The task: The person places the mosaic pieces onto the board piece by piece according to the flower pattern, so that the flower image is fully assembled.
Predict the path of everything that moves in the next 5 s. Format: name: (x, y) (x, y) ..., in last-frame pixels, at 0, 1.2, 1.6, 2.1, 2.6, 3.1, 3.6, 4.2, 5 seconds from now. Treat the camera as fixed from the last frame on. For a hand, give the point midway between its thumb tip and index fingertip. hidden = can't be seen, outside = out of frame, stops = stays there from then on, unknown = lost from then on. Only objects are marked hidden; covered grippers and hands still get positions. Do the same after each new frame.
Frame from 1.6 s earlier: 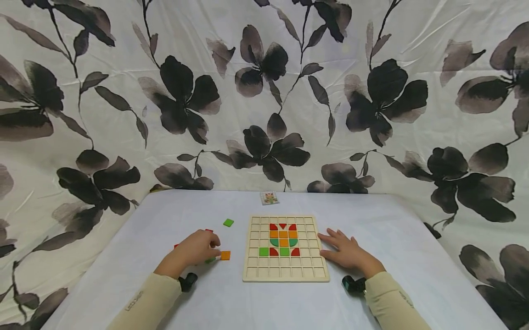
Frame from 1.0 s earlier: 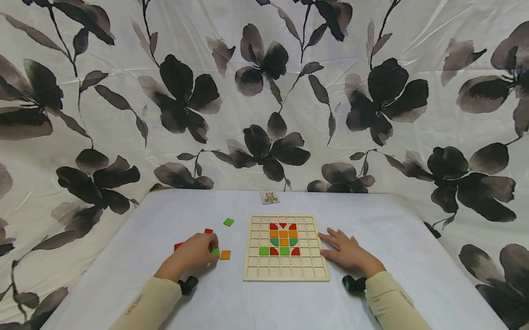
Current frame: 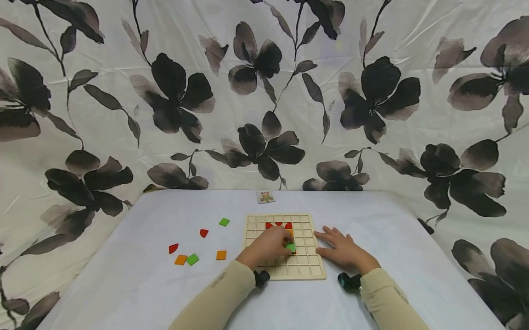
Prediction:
green square tile: (224, 222) (224, 222) (224, 222) (225, 223) (226, 222) (240, 230) (265, 248) (278, 260) (278, 259)
left hand: (285, 247) (284, 241) (255, 235) (222, 226) (216, 223) (235, 230) (260, 248) (272, 258) (226, 248)

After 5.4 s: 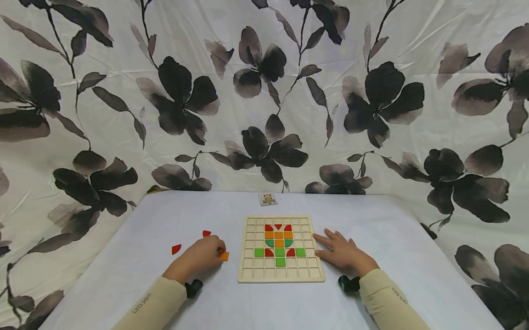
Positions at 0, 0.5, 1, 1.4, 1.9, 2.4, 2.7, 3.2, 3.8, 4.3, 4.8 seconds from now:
orange square tile: (224, 256) (248, 259) (268, 261) stops
orange square tile: (183, 260) (183, 260) (183, 260) (183, 260) (184, 260) (184, 260) (183, 260) (215, 250) (275, 254) (292, 261) (291, 262)
left hand: (217, 256) (243, 259) (263, 261) (263, 262) (215, 251) (185, 259) (179, 261) (212, 251) (271, 255) (285, 261) (274, 257)

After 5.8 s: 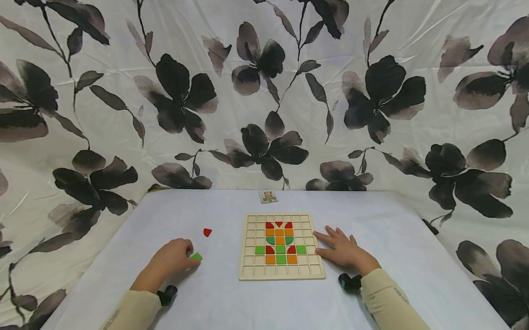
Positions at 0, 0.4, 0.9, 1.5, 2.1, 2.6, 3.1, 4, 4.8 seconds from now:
red quarter-circle tile: (179, 246) (179, 246) (185, 243) (241, 250) (261, 260) (261, 260) (260, 259) (260, 259) hidden
red quarter-circle tile: (207, 232) (207, 232) (207, 232) (207, 232) (207, 232) (207, 232) (224, 232) (254, 231) (303, 254)
left hand: (189, 257) (176, 245) (182, 244) (236, 247) (259, 255) (256, 252) (203, 229) (248, 230) (296, 249)

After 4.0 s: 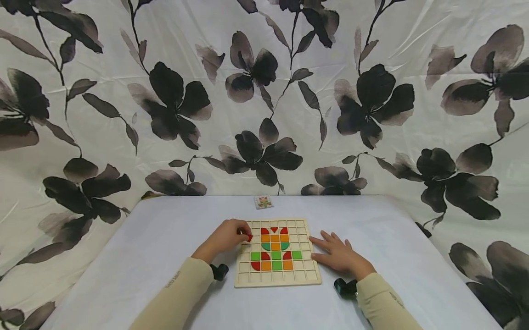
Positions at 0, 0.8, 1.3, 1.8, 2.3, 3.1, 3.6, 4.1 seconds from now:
red quarter-circle tile: (249, 237) (298, 259) (299, 265) stops
left hand: (243, 235) (291, 254) (294, 261) (291, 258) (286, 261) (290, 267) stops

